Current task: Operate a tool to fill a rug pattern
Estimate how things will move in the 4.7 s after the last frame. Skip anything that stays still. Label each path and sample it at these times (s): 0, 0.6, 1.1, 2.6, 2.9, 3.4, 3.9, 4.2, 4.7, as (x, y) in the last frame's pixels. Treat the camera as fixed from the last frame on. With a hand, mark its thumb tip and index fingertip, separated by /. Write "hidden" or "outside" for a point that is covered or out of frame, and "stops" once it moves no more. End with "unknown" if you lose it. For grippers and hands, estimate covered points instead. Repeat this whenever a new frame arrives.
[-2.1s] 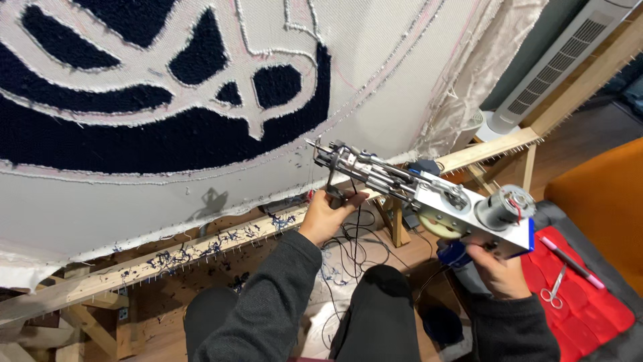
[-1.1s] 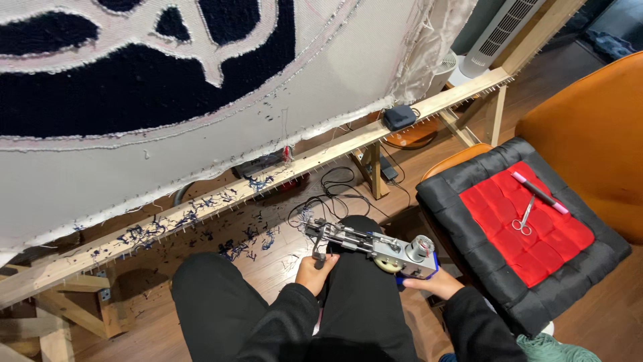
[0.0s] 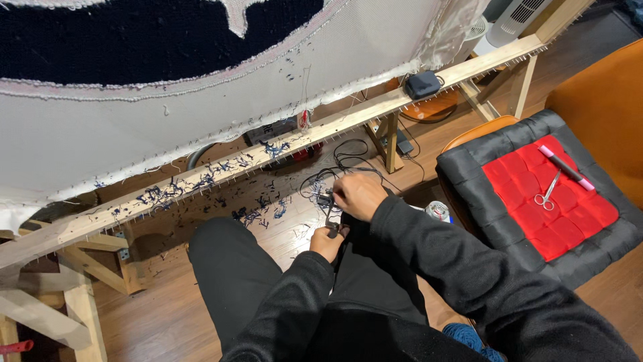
silver and blue tufting gun: (364, 223) (347, 193) stops
red-handled wire yarn threader: (305, 120) (305, 120) hidden (311, 197) (312, 198) (312, 194) (310, 193) (313, 192) (317, 190)
dark navy yarn strand: (331, 199) (315, 100) (343, 87) (327, 172) (327, 173) (321, 182) (320, 181) (326, 180) (328, 178)
left hand: (347, 228)/(346, 239) (326, 232)/(316, 213) (316, 77)/(305, 69) (313, 202)/(312, 195) (312, 200)/(312, 194) (313, 199)/(310, 182) (316, 198)/(319, 186) (319, 191)/(322, 186) (322, 189)/(326, 182)
right hand: (335, 196)/(338, 196) (324, 104)/(323, 108) (346, 91)/(342, 93) (329, 179)/(327, 178) (331, 180)/(329, 180) (322, 190)/(321, 189) (322, 191)/(326, 188) (327, 187)/(330, 184) (335, 185)/(331, 181)

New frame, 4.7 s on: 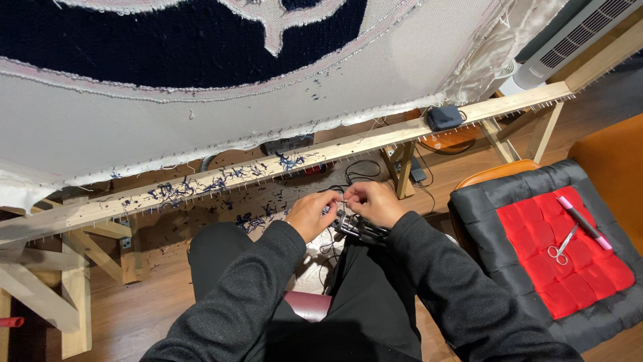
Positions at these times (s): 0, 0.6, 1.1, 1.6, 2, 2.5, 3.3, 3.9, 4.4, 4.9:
red-handled wire yarn threader: (329, 209) (331, 209) (331, 211) (319, 216) (310, 219) (318, 215) (295, 219) (307, 193) (320, 165) (335, 121)
dark navy yarn strand: (343, 201) (340, 202) (338, 206) (334, 212) (342, 210) (342, 211) (328, 214) (322, 197) hidden hidden
left hand: (335, 210)/(339, 203) (335, 210)/(334, 209) (336, 212)/(332, 210) (325, 244)/(325, 243) (317, 220)/(314, 211) (321, 219)/(321, 212) (292, 222)/(295, 222) (265, 200)/(265, 192) (315, 179)/(314, 169) (322, 254)/(319, 240)
right hand: (348, 208)/(344, 202) (345, 210)/(343, 202) (341, 210)/(339, 210) (337, 214)/(336, 214) (345, 212)/(346, 212) (344, 210)/(348, 211) (335, 215)/(337, 215) (326, 201)/(330, 194) (319, 142)/(319, 138) (356, 77)/(356, 75)

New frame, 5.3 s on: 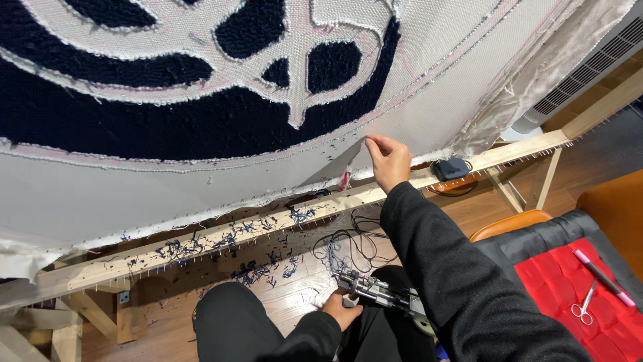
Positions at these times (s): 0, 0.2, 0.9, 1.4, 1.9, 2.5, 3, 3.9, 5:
silver and blue tufting gun: (394, 298) (394, 298) (412, 243) (440, 212) (455, 224) (492, 242) (503, 240) (522, 234) (495, 187)
dark navy yarn strand: hidden hidden hidden (360, 216) (365, 225) (394, 227) (392, 223) (402, 217) (400, 183)
left hand: (362, 304)/(347, 304) (360, 304)/(358, 304) (357, 263)/(355, 267) (352, 218)/(350, 230) (361, 205)/(359, 220) (389, 200)/(383, 196) (395, 206)/(388, 200) (396, 217)/(391, 213) (403, 173)/(393, 170)
right hand: (368, 140)/(365, 138) (363, 146)/(366, 141) (464, 242)/(449, 243) (469, 243)/(463, 240) (451, 262)/(457, 262) (485, 278)/(496, 303) (500, 283)/(514, 304) (518, 276)/(525, 298) (488, 231)/(493, 243)

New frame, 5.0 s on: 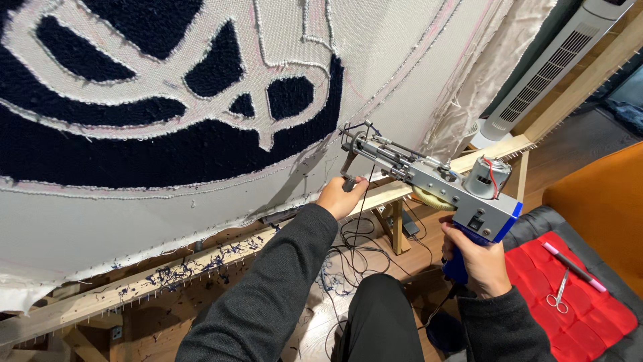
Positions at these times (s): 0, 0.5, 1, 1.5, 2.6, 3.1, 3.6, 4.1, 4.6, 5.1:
silver and blue tufting gun: (434, 184) (432, 183) (431, 180) (416, 166) (421, 150) (423, 137) (430, 125) (436, 114) (443, 116) (471, 134)
dark navy yarn strand: (366, 191) (363, 192) (365, 190) (357, 182) hidden hidden hidden hidden (397, 140) (391, 164)
left hand: (369, 183)/(363, 181) (368, 182)/(362, 181) (366, 181)/(360, 179) (353, 171)/(348, 179) (342, 150)/(332, 167) (343, 140)/(330, 156) (345, 128)/(331, 146) (346, 117)/(331, 135) (361, 118)/(345, 133) (404, 142)/(398, 139)
right hand: (442, 225)/(446, 235) (438, 222)/(442, 227) (437, 220)/(441, 229) (423, 202)/(428, 208) (428, 188)/(431, 189) (430, 182)/(431, 180) (435, 173)/(437, 172) (440, 164)/(444, 164) (445, 164)/(450, 167) (478, 178)/(478, 177)

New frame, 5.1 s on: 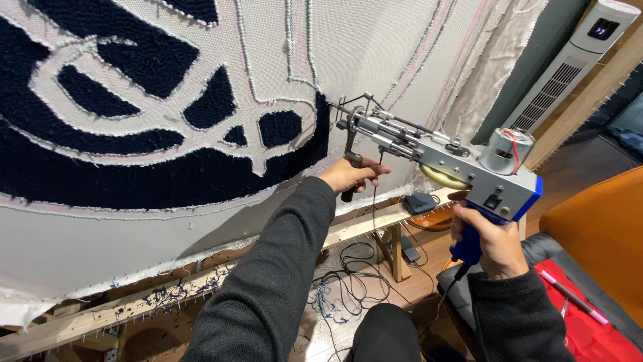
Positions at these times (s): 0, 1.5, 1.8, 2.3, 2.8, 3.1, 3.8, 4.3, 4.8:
silver and blue tufting gun: (448, 164) (435, 201) (427, 202) (422, 202) (419, 200) (404, 189) (404, 183) (408, 173) (411, 165)
dark navy yarn strand: (376, 191) (376, 220) (372, 221) (367, 223) (365, 219) (356, 208) (361, 192) (347, 197) hidden
left hand: (387, 170)/(384, 168) (380, 210)/(376, 202) (372, 215)/(366, 206) (370, 214)/(364, 208) (365, 211)/(359, 206) (355, 197)/(348, 196) (350, 185)/(339, 197) (352, 177)/(337, 191) (350, 168)/(338, 181)
right hand: (455, 205)/(455, 205) (447, 241)/(450, 242) (438, 242)/(440, 248) (432, 241)/(438, 251) (426, 236)/(432, 243) (409, 225)/(415, 235) (409, 220)/(415, 225) (411, 214)/(416, 215) (412, 203)/(417, 203)

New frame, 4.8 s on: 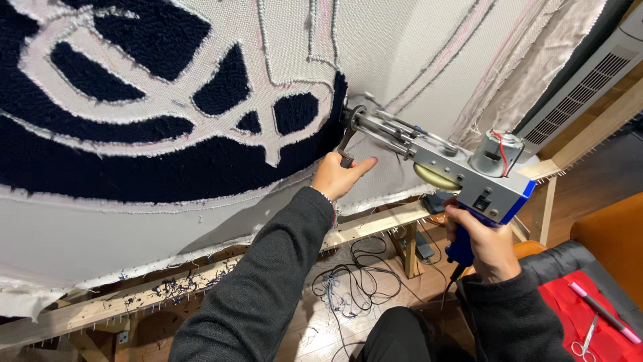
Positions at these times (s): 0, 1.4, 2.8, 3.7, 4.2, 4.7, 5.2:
silver and blue tufting gun: (442, 165) (485, 163) (491, 167) (461, 150) (459, 145) (481, 159) (522, 190)
dark navy yarn strand: hidden (397, 189) (393, 193) (374, 176) (391, 176) (399, 185) (412, 206)
left hand: (372, 165)/(357, 179) (415, 159)/(420, 157) (416, 174)/(410, 180) (397, 155)/(391, 154) (395, 147)/(390, 142) (411, 161)/(415, 156) (433, 187)/(429, 187)
right hand: (443, 208)/(448, 209) (495, 214)/(504, 221) (501, 223)/(509, 222) (463, 204)/(464, 197) (456, 198)/(461, 194) (486, 210)/(492, 213) (527, 247)/(529, 240)

